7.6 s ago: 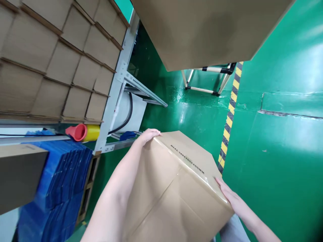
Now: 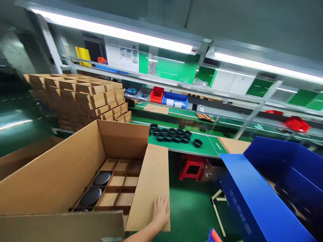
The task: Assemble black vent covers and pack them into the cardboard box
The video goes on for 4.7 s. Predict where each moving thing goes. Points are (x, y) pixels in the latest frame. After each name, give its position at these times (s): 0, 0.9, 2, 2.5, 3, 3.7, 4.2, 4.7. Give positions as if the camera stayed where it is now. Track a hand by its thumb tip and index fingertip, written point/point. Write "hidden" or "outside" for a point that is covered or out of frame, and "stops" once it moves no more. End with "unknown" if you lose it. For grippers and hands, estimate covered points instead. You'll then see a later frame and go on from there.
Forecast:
red and blue tape dispenser: hidden (183, 154) hidden hidden (131, 129) stops
round black vent cover: hidden (180, 128) (180, 128) (180, 128) (175, 125) (183, 123) (188, 126) (189, 126)
left hand: (167, 215)/(169, 202) (173, 171)/(173, 170) unknown

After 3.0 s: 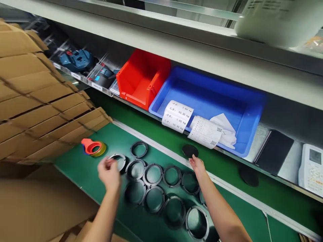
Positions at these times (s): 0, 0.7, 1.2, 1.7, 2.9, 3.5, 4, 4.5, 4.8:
round black vent cover: (190, 151) (200, 231) outside outside outside outside outside outside outside
round black vent cover: (249, 176) (249, 176) (249, 176) (249, 176) (249, 176) (249, 176) (249, 176) (238, 167) (215, 187)
left hand: (122, 158)/(113, 157) outside/(206, 213) outside outside outside outside outside/(168, 237) unknown
right hand: (193, 153)/(194, 157) outside/(226, 235) outside outside outside outside/(236, 240) (231, 238)/(235, 221) (241, 168)/(239, 170) (227, 202)/(226, 208)

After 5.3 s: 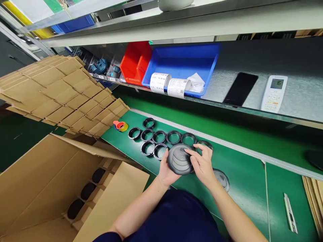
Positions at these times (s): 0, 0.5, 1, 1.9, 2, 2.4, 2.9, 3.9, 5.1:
round black vent cover: (181, 159) (187, 176) (196, 189) (197, 179) (197, 179) (200, 179) (203, 180) (199, 183) (197, 177)
left hand: (169, 149)/(184, 149) (171, 163)/(186, 161) (181, 175)/(196, 170) (184, 163)/(198, 166) (184, 163)/(198, 165) (186, 162)/(200, 165) (188, 163)/(205, 166) (185, 165)/(199, 168) (185, 162)/(198, 164)
right hand: (194, 158)/(187, 151) (209, 169)/(204, 159) (209, 169)/(202, 171) (207, 171)/(196, 170) (208, 171)/(196, 171) (212, 172)/(198, 169) (217, 171)/(200, 169) (211, 182)/(197, 173) (208, 176)/(196, 171)

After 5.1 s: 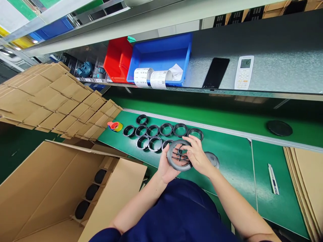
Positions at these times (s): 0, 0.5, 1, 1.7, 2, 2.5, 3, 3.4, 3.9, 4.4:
round black vent cover: (181, 155) (182, 153) (182, 153) (179, 152) (174, 150) (183, 144) (198, 136) (205, 138) stops
round black vent cover: (279, 128) (279, 128) (279, 128) (279, 128) (279, 128) (279, 128) (279, 128) (279, 128) (260, 88) (176, 124)
left hand: (170, 145)/(181, 145) (170, 142)/(183, 143) (170, 142)/(183, 142) (167, 142)/(180, 142) (167, 143)/(176, 143) (172, 141)/(181, 144) (164, 149)/(168, 150) (170, 144)/(170, 144) unknown
right hand: (187, 152)/(180, 151) (199, 150)/(185, 144) (201, 148)/(187, 146) (199, 148)/(184, 144) (179, 161)/(176, 149) (181, 151)/(184, 131) (191, 136)/(197, 124) (216, 120)/(221, 117) (251, 115)/(249, 118) (188, 135)/(184, 141)

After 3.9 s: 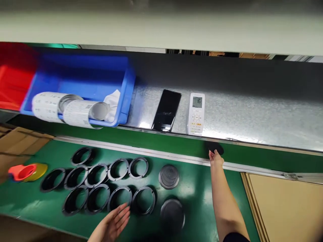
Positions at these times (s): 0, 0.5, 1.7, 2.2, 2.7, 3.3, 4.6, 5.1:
round black vent cover: (216, 149) (121, 199) outside (134, 240) outside (151, 196) (157, 224) (120, 226)
right hand: (213, 147)/(211, 150) (129, 221)/(126, 222) outside outside outside (132, 226)/(141, 194) unknown

